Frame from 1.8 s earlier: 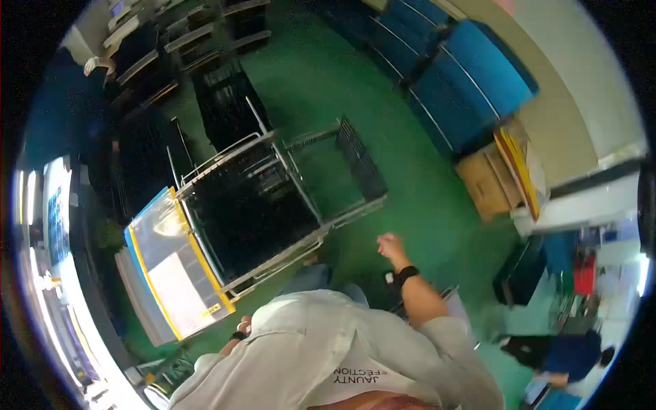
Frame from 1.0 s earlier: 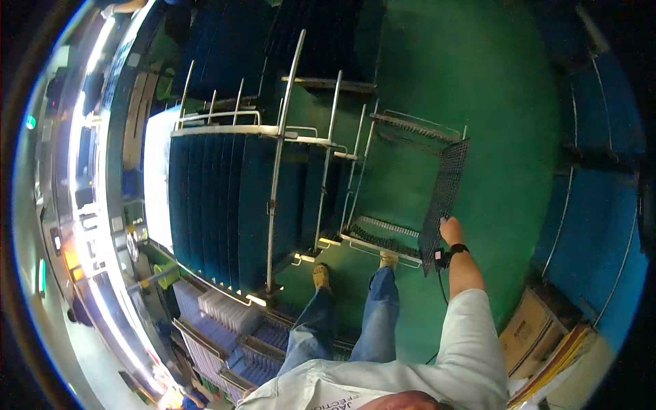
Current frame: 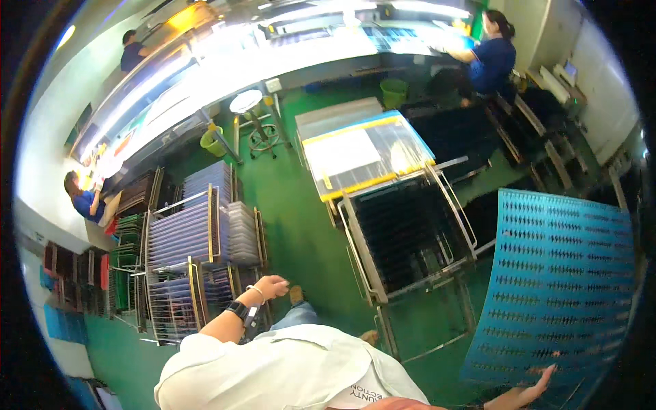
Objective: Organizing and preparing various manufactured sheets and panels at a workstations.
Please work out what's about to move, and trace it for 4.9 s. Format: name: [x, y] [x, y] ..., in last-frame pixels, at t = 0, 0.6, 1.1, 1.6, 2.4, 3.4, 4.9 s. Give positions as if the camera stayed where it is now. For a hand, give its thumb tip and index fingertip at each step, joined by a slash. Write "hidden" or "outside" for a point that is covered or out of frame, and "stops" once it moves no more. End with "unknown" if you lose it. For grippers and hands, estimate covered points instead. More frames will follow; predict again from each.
blue perforated panel: [554, 292] [300, 115] [241, 86] [246, 85] [238, 88] stops
blue perforated panel: hidden hidden hidden hidden hidden [284, 13] [303, 44]
black patterned film sheet: hidden hidden hidden hidden hidden [284, 13] [311, 53]
left hand: [285, 282]/[287, 285] [245, 143]/[269, 147] [213, 112]/[218, 110] [217, 108]/[223, 110] [195, 113]/[209, 116] [218, 120]/[210, 114] [285, 68]/[290, 69]
right hand: [547, 369]/[546, 364] [326, 137]/[336, 140] [297, 85]/[295, 94] [290, 85]/[290, 87] [276, 92]/[273, 97] [297, 15]/[298, 18] [341, 48]/[352, 53]

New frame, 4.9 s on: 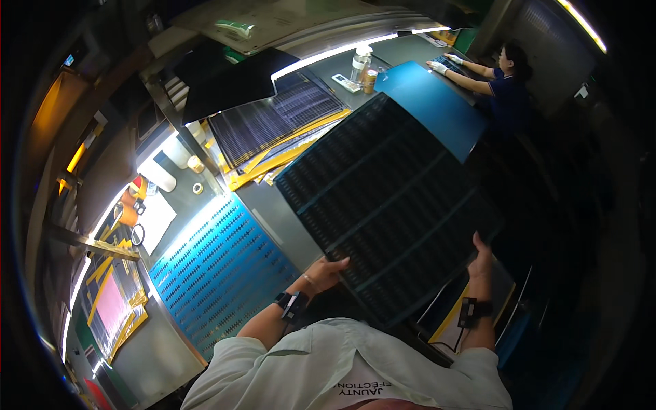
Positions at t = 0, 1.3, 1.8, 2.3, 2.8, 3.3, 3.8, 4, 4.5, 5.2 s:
blue perforated panel: [387, 210] [370, 206] [357, 219] [354, 182] [329, 174] stops
black patterned film sheet: [387, 210] [370, 206] [438, 163] [458, 93] [413, 181] [287, 289] [219, 283] [219, 278] [221, 279] [223, 282]
left hand: [347, 256]/[353, 250] [327, 226]/[347, 227] [321, 255]/[322, 253] [323, 218]/[323, 217] [313, 223]/[330, 245] [214, 283]/[222, 277] [160, 309]/[160, 303] [158, 303]/[159, 298] [159, 304]/[161, 299] [157, 277]/[153, 279]
right hand: [478, 232]/[476, 224] [373, 269]/[374, 267] [521, 152]/[518, 147] [583, 139]/[576, 123] [558, 146]/[546, 122] [424, 217]/[420, 191] [306, 270]/[309, 271] [312, 270]/[317, 270] [312, 274]/[318, 275] [321, 273]/[327, 273]

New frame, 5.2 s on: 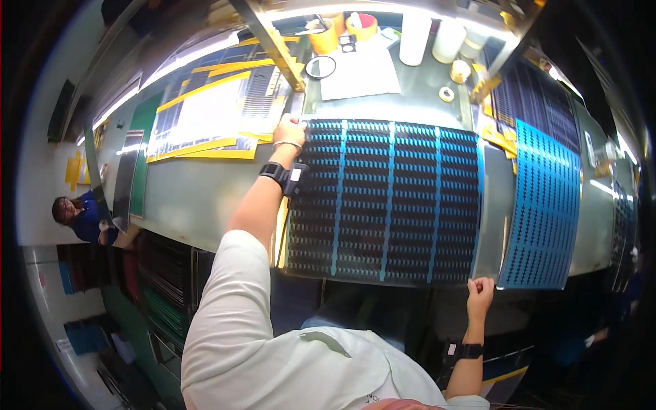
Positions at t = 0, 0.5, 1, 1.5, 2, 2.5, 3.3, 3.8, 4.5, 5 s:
blue perforated panel: [384, 200] [384, 200] [384, 200] [387, 212] [384, 210] [392, 212] [401, 212] [392, 213] [416, 214] [416, 214]
blue perforated panel: [543, 207] [543, 207] [543, 207] [543, 207] [543, 207] [543, 207] [543, 207] [543, 207] [554, 288] [542, 295]
black patterned film sheet: [384, 200] [385, 198] [392, 198] [391, 211] [384, 210] [392, 212] [404, 214] hidden hidden hidden
left hand: [303, 124]/[294, 122] [309, 122]/[305, 116] [313, 128]/[305, 114] [317, 141]/[310, 122] [313, 141]/[302, 122] [286, 264]/[268, 259] [139, 162]/[161, 151] [358, 241]/[354, 196] [498, 248]/[504, 219] [518, 255]/[520, 267]
right hand: [471, 281]/[476, 286] [471, 283]/[475, 288] [464, 272]/[474, 255] [475, 183]/[487, 167] [466, 236]/[482, 215] [460, 295]/[455, 302] [546, 247]/[541, 239] [514, 202]/[519, 207] [559, 339]/[560, 333] [510, 337]/[516, 325]

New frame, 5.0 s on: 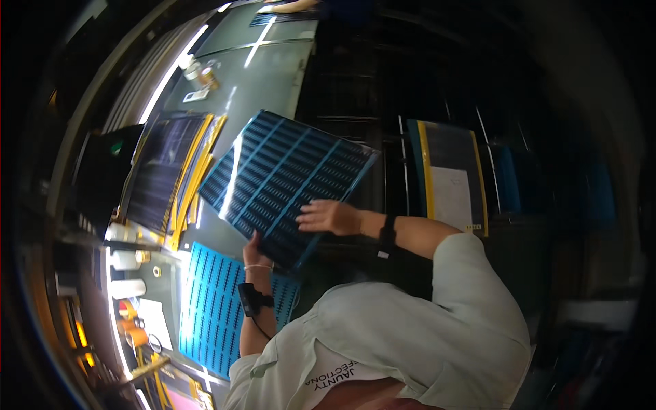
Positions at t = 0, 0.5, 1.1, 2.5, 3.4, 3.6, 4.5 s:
blue perforated panel: [287, 187] [282, 182] [273, 183] [244, 163] stops
black patterned film sheet: [287, 187] [282, 182] [314, 47] [308, 175] [253, 344] [247, 335] [234, 324]
left hand: [248, 228]/[262, 219] [255, 230]/[269, 226] [252, 232]/[252, 227] [276, 270]/[293, 254] [225, 393]/[227, 388] [213, 383]/[216, 382] [194, 376]/[194, 374]
right hand: [323, 224]/[305, 225] [300, 263]/[298, 257] outside unknown

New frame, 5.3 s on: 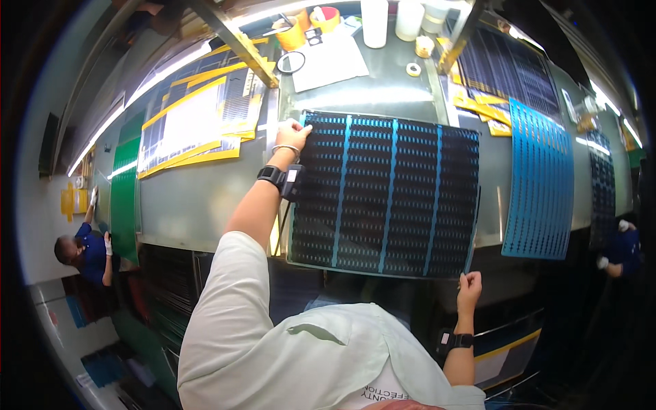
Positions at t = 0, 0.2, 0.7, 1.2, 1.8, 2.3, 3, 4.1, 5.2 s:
blue perforated panel: [384, 195] [384, 195] [384, 195] [389, 198] [391, 200] [385, 202] [483, 106] [512, 16] hidden
blue perforated panel: [540, 184] [540, 184] [540, 184] [540, 184] [540, 184] [540, 184] [540, 184] [526, 181] [521, 301]
black patterned film sheet: [384, 195] [388, 194] [390, 198] [381, 203] [387, 199] [383, 199] [466, 100] [512, 16] hidden
left hand: [308, 128]/[299, 130] [312, 130]/[303, 118] [315, 130]/[319, 115] [320, 132]/[311, 113] [302, 241]/[280, 231] [287, 254]/[291, 255] [274, 183]/[288, 171] [484, 222]/[474, 234] [492, 235]/[487, 240]
right hand: [462, 275]/[466, 279] [465, 276]/[469, 280] [466, 276]/[472, 277] [466, 147]/[476, 133] [459, 274]/[459, 273] [454, 276]/[452, 277] [560, 263]/[566, 235] [553, 228]/[554, 233] [498, 355]/[489, 351]

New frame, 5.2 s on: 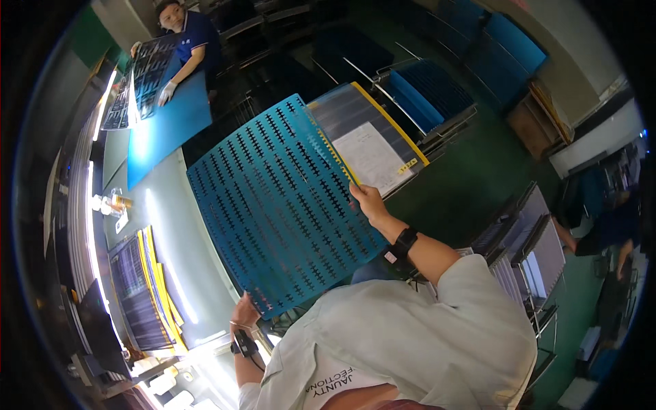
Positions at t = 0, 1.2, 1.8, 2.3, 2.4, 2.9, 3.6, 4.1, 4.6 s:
blue perforated panel: [282, 205] [264, 220] [346, 146] [349, 197] hidden hidden hidden hidden hidden
yellow-edged plastic sleeve: [367, 138] [378, 119] [448, 69] [345, 105] [326, 126] [262, 374] outside outside outside
white paper sheet: [369, 159] [377, 141] [464, 90] [392, 142] [368, 152] [288, 330] [297, 393] [316, 390] [203, 368]
left hand: [247, 294]/[255, 289] [247, 285]/[246, 279] [327, 182]/[324, 181] [315, 190]/[310, 193] [293, 207]/[310, 191] [316, 394]/[311, 395] outside/[346, 407] [364, 405]/[368, 399] outside
right hand: [350, 183]/[353, 198] [415, 147]/[413, 144] [497, 126]/[488, 128] [443, 124]/[437, 125] [423, 125]/[417, 123] [269, 261]/[264, 261] [272, 356]/[270, 351] [272, 371]/[270, 372] [184, 344]/[183, 346]

